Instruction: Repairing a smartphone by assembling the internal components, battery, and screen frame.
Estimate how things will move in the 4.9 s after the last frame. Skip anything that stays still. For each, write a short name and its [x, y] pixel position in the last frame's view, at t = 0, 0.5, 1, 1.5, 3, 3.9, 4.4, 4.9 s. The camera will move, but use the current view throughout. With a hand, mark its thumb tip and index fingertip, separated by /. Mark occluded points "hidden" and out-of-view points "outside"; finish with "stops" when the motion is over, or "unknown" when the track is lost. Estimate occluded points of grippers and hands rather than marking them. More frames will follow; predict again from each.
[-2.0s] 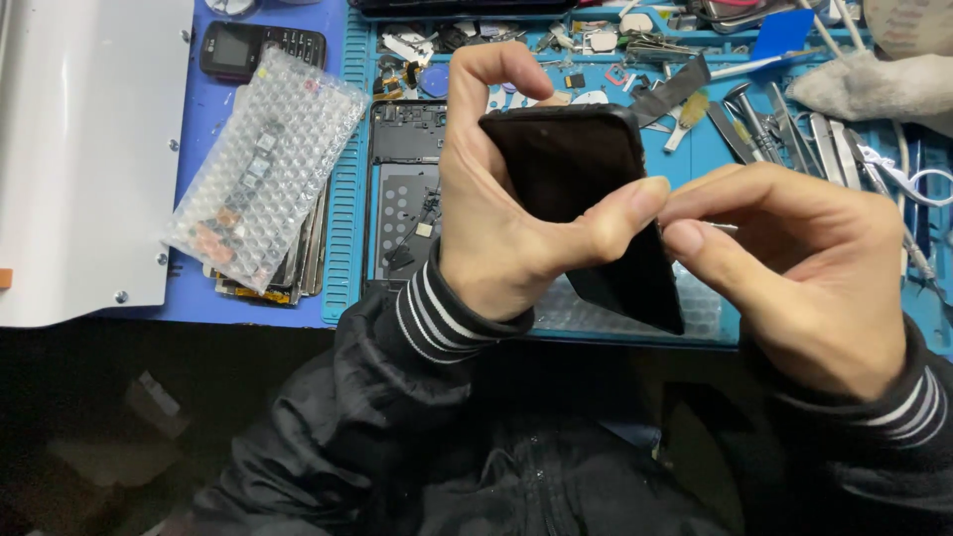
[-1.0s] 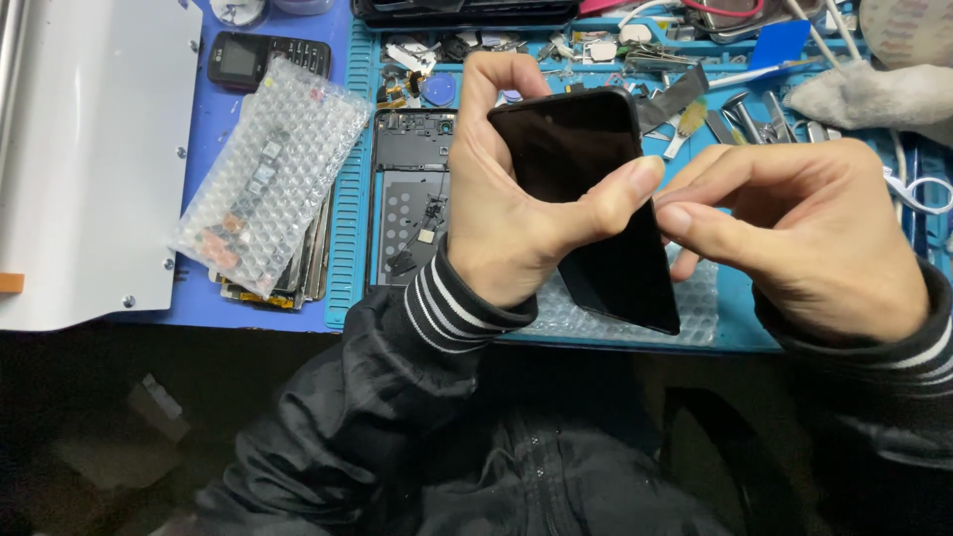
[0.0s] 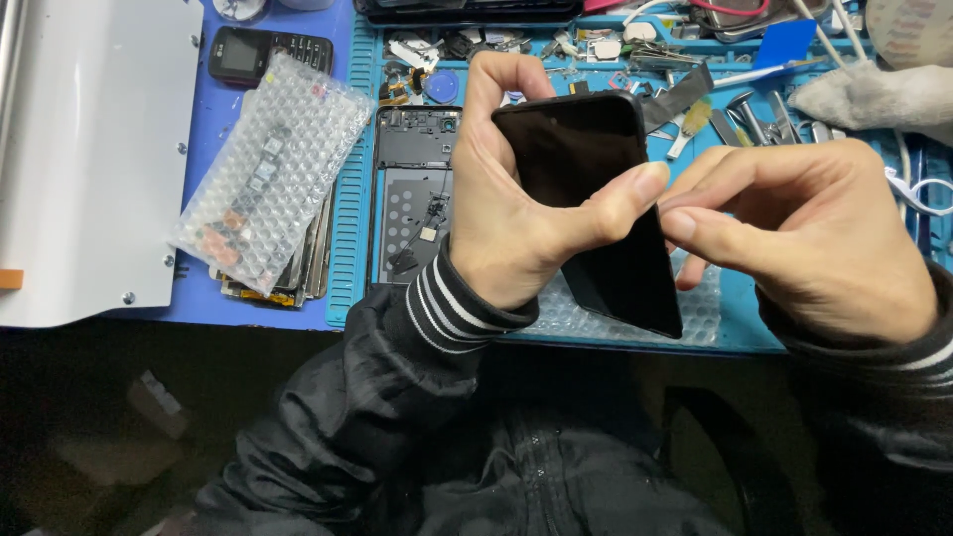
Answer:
black Motorola smartphone: [593, 208] [593, 210] [593, 214] [593, 222] [592, 225] [589, 202] [626, 168] [616, 118]
left hand: [638, 182]/[543, 97] [641, 185]/[545, 99] [634, 191]/[540, 97] [630, 199]/[539, 107] [628, 203]/[534, 111] [627, 164]/[529, 63] [539, 89]/[588, 18] [490, 64]/[618, 34]
right hand: [679, 234]/[675, 229] [679, 233]/[676, 231] [683, 230]/[684, 237] [685, 224]/[687, 230] [687, 227]/[689, 234] [668, 247]/[670, 212] [706, 186]/[705, 167] [687, 149]/[680, 134]

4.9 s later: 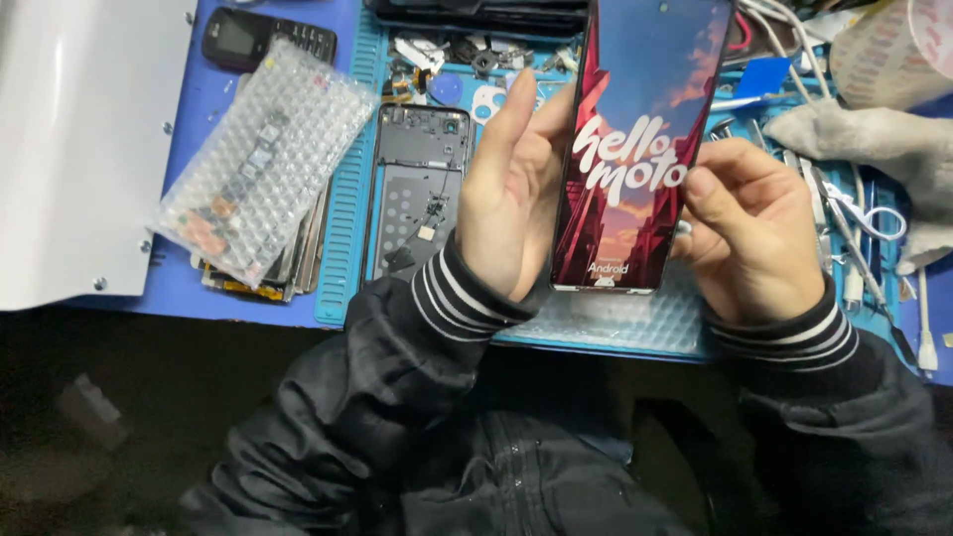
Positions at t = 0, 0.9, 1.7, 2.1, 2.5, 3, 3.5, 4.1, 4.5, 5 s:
black Motorola smartphone: [634, 146] [622, 134] [611, 140] [615, 131] [618, 132] [620, 141] [619, 143] [617, 147] [623, 124] [615, 116]
left hand: [523, 84]/[642, 65] [550, 56]/[658, 67] [543, 57]/[630, 66] [544, 52]/[631, 67] [547, 53]/[637, 69] [551, 58]/[636, 77] [551, 55]/[642, 74] [545, 61]/[629, 73] [562, 33]/[652, 48] [560, 3]/[686, 19]
right hand: [697, 180]/[689, 164] [679, 174]/[658, 143] [671, 176]/[648, 151] [676, 167]/[648, 143] [677, 170]/[654, 163] [681, 167]/[664, 169] [685, 168]/[664, 169] [682, 172]/[668, 172] [682, 160]/[666, 165] [669, 145]/[652, 156]

